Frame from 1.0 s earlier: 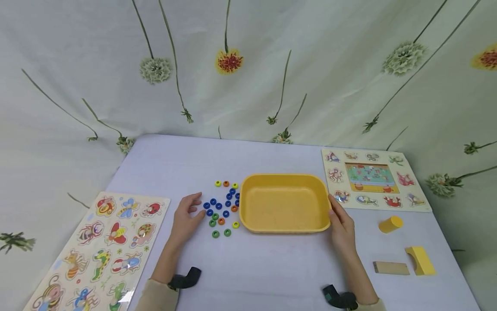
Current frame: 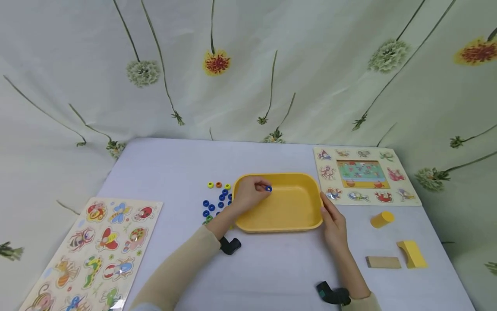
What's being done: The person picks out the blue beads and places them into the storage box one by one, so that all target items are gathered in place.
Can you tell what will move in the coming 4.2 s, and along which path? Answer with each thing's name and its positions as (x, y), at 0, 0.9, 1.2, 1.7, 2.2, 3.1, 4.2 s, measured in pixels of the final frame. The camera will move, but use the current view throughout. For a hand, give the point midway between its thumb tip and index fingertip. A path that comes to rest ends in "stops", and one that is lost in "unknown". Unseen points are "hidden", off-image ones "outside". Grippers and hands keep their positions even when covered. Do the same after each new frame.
blue bead: (206, 203) (206, 203) (206, 203) (206, 203) (212, 191) (261, 193) (261, 195)
left hand: (258, 189) (242, 188) (193, 188) (193, 198) (206, 191) (251, 191) (190, 205)

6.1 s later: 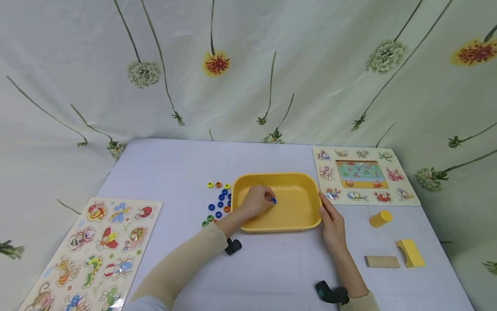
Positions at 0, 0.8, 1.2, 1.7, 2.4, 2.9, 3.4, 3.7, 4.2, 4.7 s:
blue bead: (211, 206) (211, 206) (211, 206) (214, 206) (264, 195) (270, 199) stops
left hand: (264, 200) (194, 194) (200, 201) (206, 204) (254, 197) (262, 200) (248, 193) (209, 196) (210, 209) (211, 210)

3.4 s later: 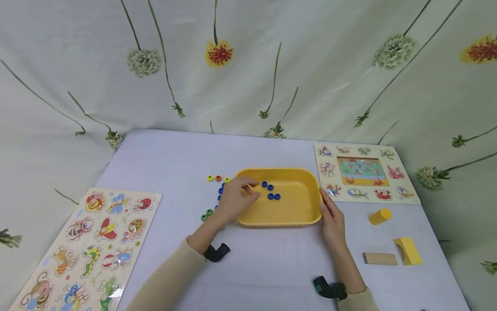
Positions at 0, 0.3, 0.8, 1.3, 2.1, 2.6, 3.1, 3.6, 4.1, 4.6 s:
blue bead: (218, 208) (218, 208) (218, 208) (218, 206) (265, 187) (266, 190) stops
blue bead: (219, 198) (219, 198) (219, 198) (219, 198) (219, 198) (219, 198) (219, 198) (219, 198) (220, 198) (222, 184)
left hand: (248, 188) (209, 190) (210, 203) (211, 204) (255, 188) (258, 192) (250, 189) (205, 190) (212, 198) (216, 185)

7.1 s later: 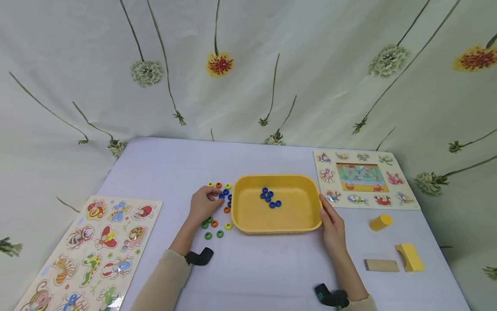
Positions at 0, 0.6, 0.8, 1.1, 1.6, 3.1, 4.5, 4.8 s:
blue bead: (221, 196) (255, 188) (263, 197) (266, 202) (269, 206) stops
blue bead: (226, 192) (226, 192) (226, 192) (226, 192) hidden (226, 182) (262, 200) (262, 200)
left hand: (213, 196) (245, 189) (255, 199) (257, 204) (244, 191) (219, 183) (221, 182) (218, 192)

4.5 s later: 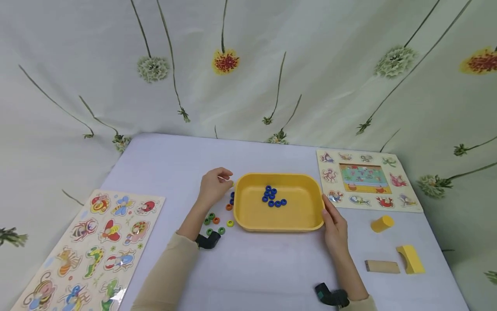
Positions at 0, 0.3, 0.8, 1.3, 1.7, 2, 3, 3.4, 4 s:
blue bead: (232, 194) (232, 194) (232, 194) (234, 178) (265, 191) (269, 196) (269, 201) stops
left hand: (224, 179) (221, 190) (224, 194) (227, 181) (256, 191) (260, 197) (222, 186) (227, 198) unknown

